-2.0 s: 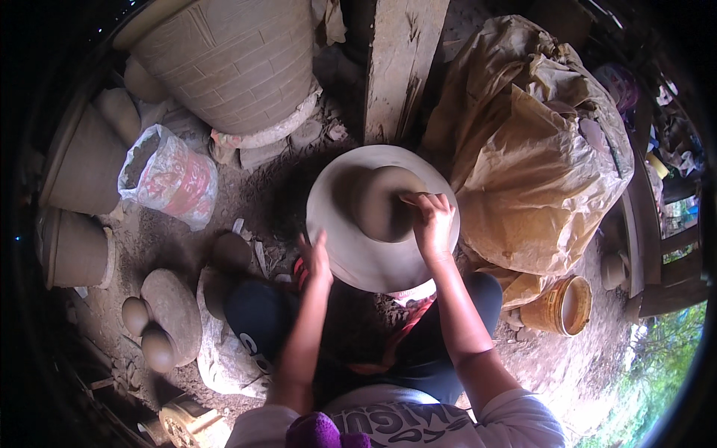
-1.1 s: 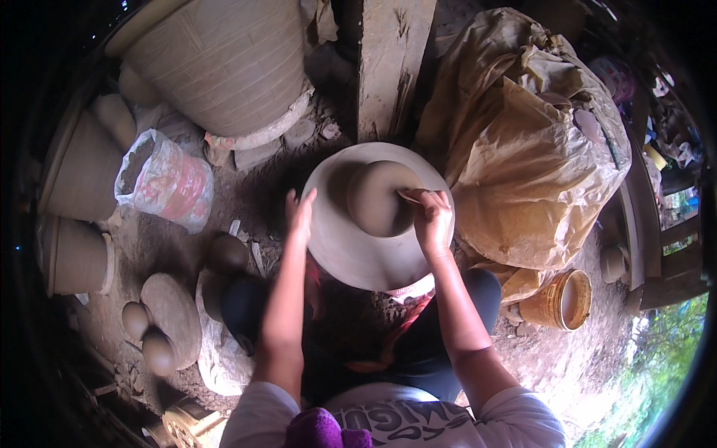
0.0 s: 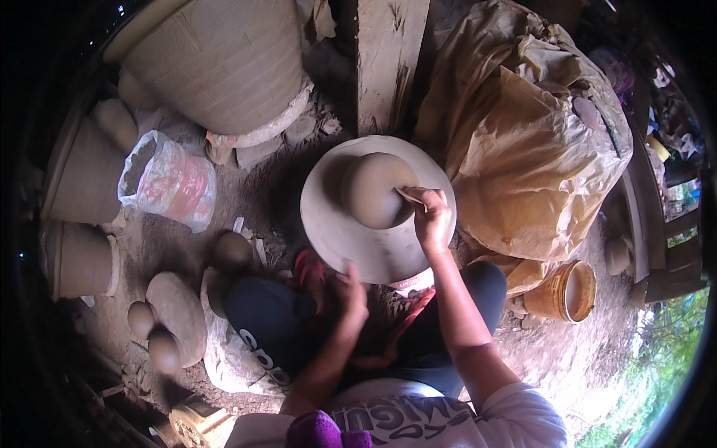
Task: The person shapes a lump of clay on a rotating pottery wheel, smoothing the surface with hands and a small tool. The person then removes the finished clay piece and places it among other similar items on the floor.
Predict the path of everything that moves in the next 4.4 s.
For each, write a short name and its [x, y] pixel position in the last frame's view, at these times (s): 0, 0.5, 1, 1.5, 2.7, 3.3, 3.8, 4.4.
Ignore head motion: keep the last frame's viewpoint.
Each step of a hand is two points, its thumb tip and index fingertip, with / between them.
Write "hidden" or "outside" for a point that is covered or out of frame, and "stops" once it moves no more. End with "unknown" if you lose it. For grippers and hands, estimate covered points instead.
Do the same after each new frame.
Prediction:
small flat smoothing tool: [408, 195] [415, 195] [419, 199] [416, 196] [424, 200] stops
left hand: [354, 262]/[352, 265] [308, 177]/[295, 182] [344, 244]/[336, 245] [368, 270]/[363, 270] unknown
right hand: [415, 202]/[409, 191] [420, 201]/[416, 191] [420, 203]/[419, 195] [417, 200]/[417, 193] [421, 204]/[422, 200] stops

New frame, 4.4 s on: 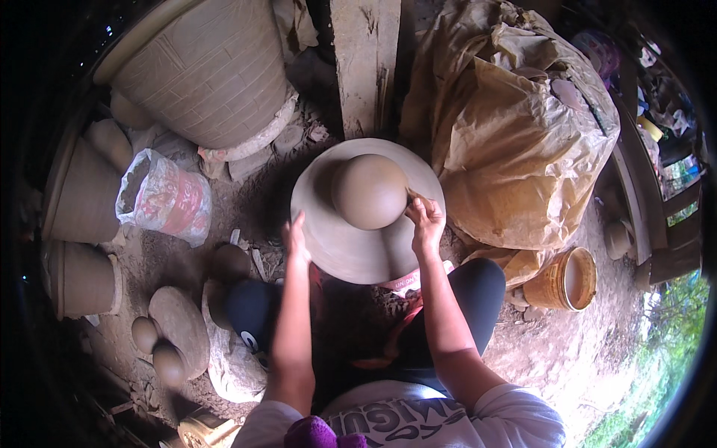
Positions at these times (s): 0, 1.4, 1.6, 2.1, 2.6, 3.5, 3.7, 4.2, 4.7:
small flat smoothing tool: [413, 197] [415, 199] [417, 199] [417, 198] [416, 198] [415, 205] [404, 232] [393, 253] [374, 269]
left hand: [302, 212]/[296, 219] [294, 200]/[271, 213] [355, 272]/[345, 271] [291, 195]/[286, 204] [313, 238]/[302, 246] [389, 254]/[368, 215] [394, 260]/[383, 223] [380, 269]/[372, 248] [347, 267]/[349, 262]
right hand: [416, 198]/[414, 199] [416, 200]/[415, 198] [416, 200]/[415, 197] [416, 199]/[416, 195] [417, 198]/[416, 194] [416, 202]/[414, 197] [395, 233]/[396, 226] [388, 249]/[383, 249] [370, 263]/[368, 265]

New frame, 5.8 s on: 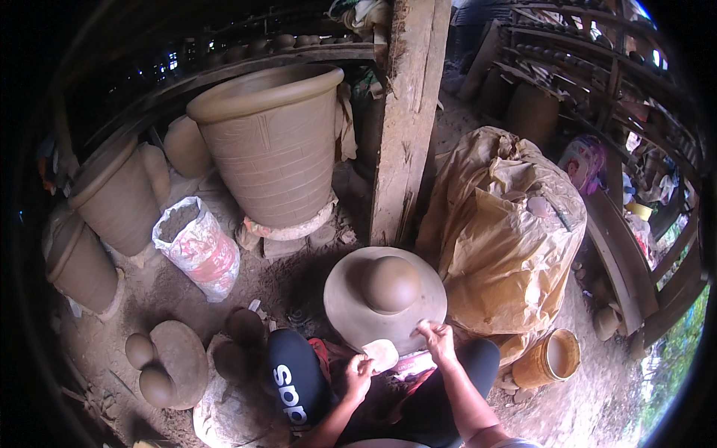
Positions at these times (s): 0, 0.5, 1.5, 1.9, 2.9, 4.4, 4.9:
small flat smoothing tool: [381, 355] [388, 349] [395, 347] [436, 297] [421, 293] stops
left hand: [372, 361]/[369, 358] [381, 357]/[377, 353] [386, 363]/[386, 361] [345, 316]/[349, 323] [348, 283]/[349, 281] [373, 352]/[367, 355] [325, 280]/[301, 286]
right hand: [416, 326]/[413, 334] [396, 340]/[388, 342] [398, 334]/[391, 337] [445, 296]/[440, 293] [422, 296]/[419, 292] stops

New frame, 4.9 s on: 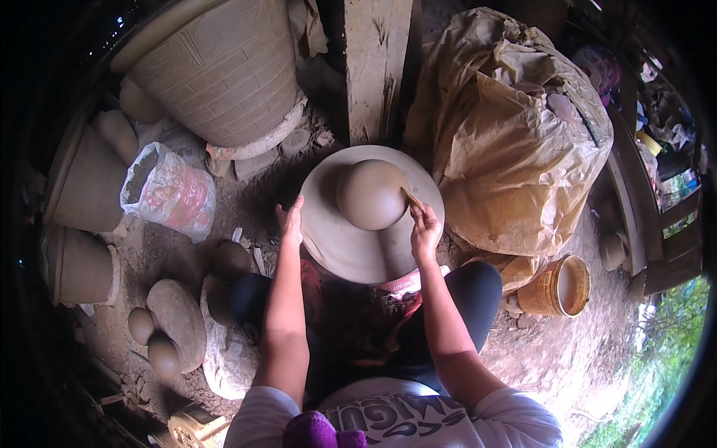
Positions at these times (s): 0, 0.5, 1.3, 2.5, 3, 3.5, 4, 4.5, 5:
small flat smoothing tool: [412, 200] [410, 201] [406, 202] [397, 197] [397, 197] [394, 194] [391, 195] [424, 192] [400, 231]
left hand: [301, 195]/[278, 205] [368, 274]/[372, 273] [367, 274]/[366, 273] [304, 192]/[289, 203] [337, 253]/[336, 259] [334, 250]/[325, 255] [315, 221]/[292, 229] [311, 218]/[299, 216] [317, 238]/[301, 237]
right hand: [414, 206]/[411, 201] [412, 208]/[411, 200] [413, 212]/[408, 200] [400, 203]/[398, 194] [404, 208]/[397, 194] [399, 205]/[391, 190] [398, 205]/[390, 190] [438, 190]/[428, 185] [402, 230]/[399, 223]

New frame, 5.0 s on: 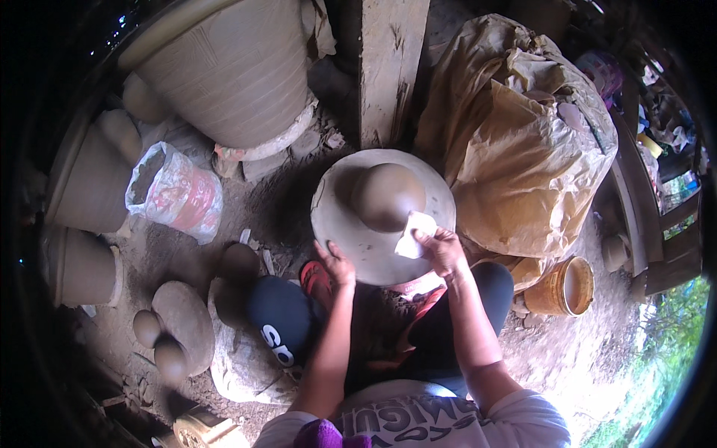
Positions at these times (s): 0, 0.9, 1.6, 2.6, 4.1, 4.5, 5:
small flat smoothing tool: [416, 234] [403, 249] [460, 230] [452, 199] [403, 188] [395, 198] [387, 214]
left hand: [330, 241]/[313, 239] [370, 250]/[374, 241] [316, 210]/[308, 213] [322, 222]/[308, 220] [389, 221]/[361, 169] stops
right hand: [418, 233]/[414, 226] [392, 255]/[389, 247] [458, 229]/[458, 233] [453, 196]/[445, 193] [410, 205]/[403, 186] [408, 207]/[396, 188] [405, 215]/[392, 197]

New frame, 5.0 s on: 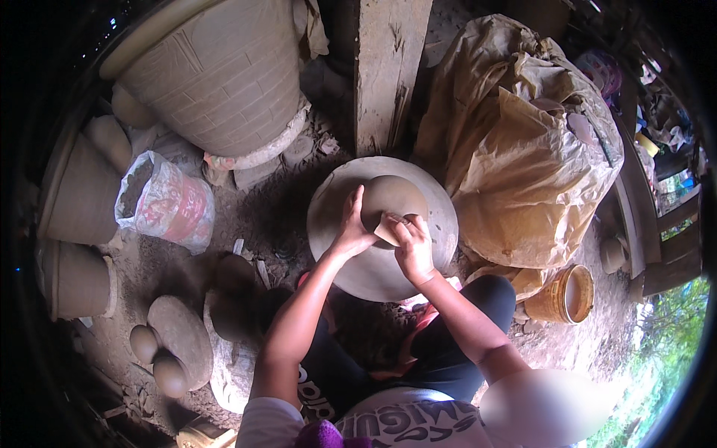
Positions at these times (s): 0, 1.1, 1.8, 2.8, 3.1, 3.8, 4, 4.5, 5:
small flat smoothing tool: [388, 230] [391, 221] [403, 202] [387, 233] [385, 232] [417, 203] [386, 239] [402, 225] [422, 203]
right hand: [406, 229]/[392, 211] [405, 225]/[395, 207] [416, 215]/[407, 197] [400, 233]/[389, 218] [399, 232]/[388, 219] [418, 220]/[414, 198] [400, 237]/[391, 222] [411, 231]/[403, 211] [421, 220]/[415, 201]

